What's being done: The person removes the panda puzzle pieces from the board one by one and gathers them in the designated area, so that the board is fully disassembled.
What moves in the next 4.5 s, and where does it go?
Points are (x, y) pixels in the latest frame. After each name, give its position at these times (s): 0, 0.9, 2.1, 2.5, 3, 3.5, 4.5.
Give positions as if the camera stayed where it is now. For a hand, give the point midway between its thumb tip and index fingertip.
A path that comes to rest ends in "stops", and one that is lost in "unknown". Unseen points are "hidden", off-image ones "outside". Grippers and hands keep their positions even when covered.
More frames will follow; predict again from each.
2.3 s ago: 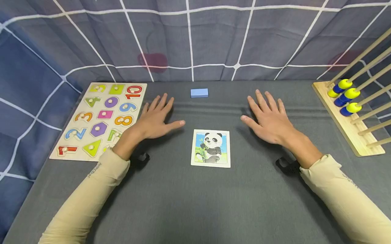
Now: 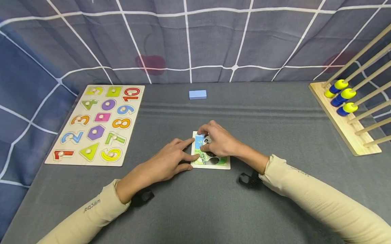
blue sky corner puzzle piece: (200, 140) (200, 139) (202, 136) (208, 136) (227, 134) (241, 137) (243, 138)
right hand: (198, 142) (197, 141) (201, 137) (208, 137) (227, 136) (241, 138) (244, 138)

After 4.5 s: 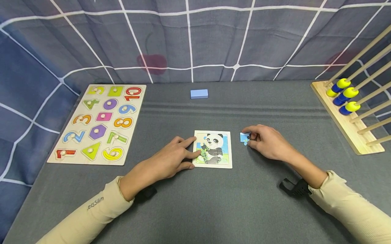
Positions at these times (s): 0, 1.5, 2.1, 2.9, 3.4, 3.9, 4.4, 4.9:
right hand: (246, 137) (222, 140) (206, 142) (205, 143) (205, 141) (208, 140) (209, 139) (212, 138)

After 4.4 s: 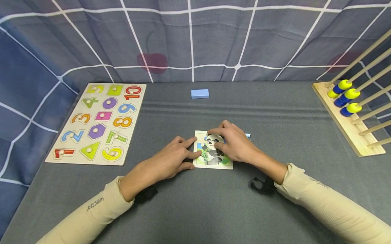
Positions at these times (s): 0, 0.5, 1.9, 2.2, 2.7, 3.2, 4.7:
white panda forehead puzzle piece: (213, 139) (213, 139) (224, 141) (234, 140) (250, 140) (261, 141) (262, 138)
right hand: (209, 140) (213, 139) (224, 140) (234, 139) (250, 139) (261, 139) (259, 139)

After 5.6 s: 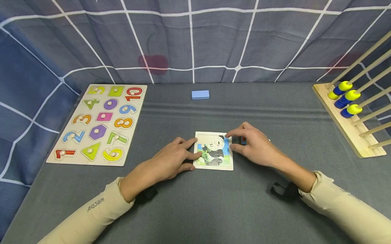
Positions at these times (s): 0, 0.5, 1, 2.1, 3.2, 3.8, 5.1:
panda ear and sky corner puzzle piece: (224, 141) (225, 143) (225, 143) (225, 140) (225, 141) (247, 142) (278, 140)
right hand: (227, 142) (219, 147) (219, 147) (223, 140) (224, 140) (246, 142) (277, 140)

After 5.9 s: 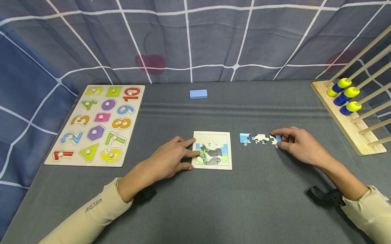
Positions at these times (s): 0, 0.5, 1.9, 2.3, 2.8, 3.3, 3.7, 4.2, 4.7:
left hand: (195, 162) (195, 162) (196, 152) (196, 151) (197, 147) (196, 149) stops
right hand: (275, 139) (263, 136) (203, 151) stops

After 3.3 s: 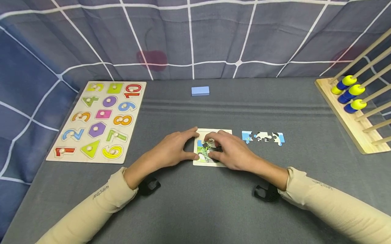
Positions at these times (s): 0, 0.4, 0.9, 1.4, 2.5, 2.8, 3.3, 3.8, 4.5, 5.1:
green bamboo and sky puzzle piece: (203, 147) (203, 146) (204, 147) (204, 148) (231, 150) (238, 152) (247, 151) stops
right hand: (205, 149) (207, 149) (207, 148) (207, 148) (236, 151) (244, 153) (253, 152) (253, 151) (252, 153) (250, 152)

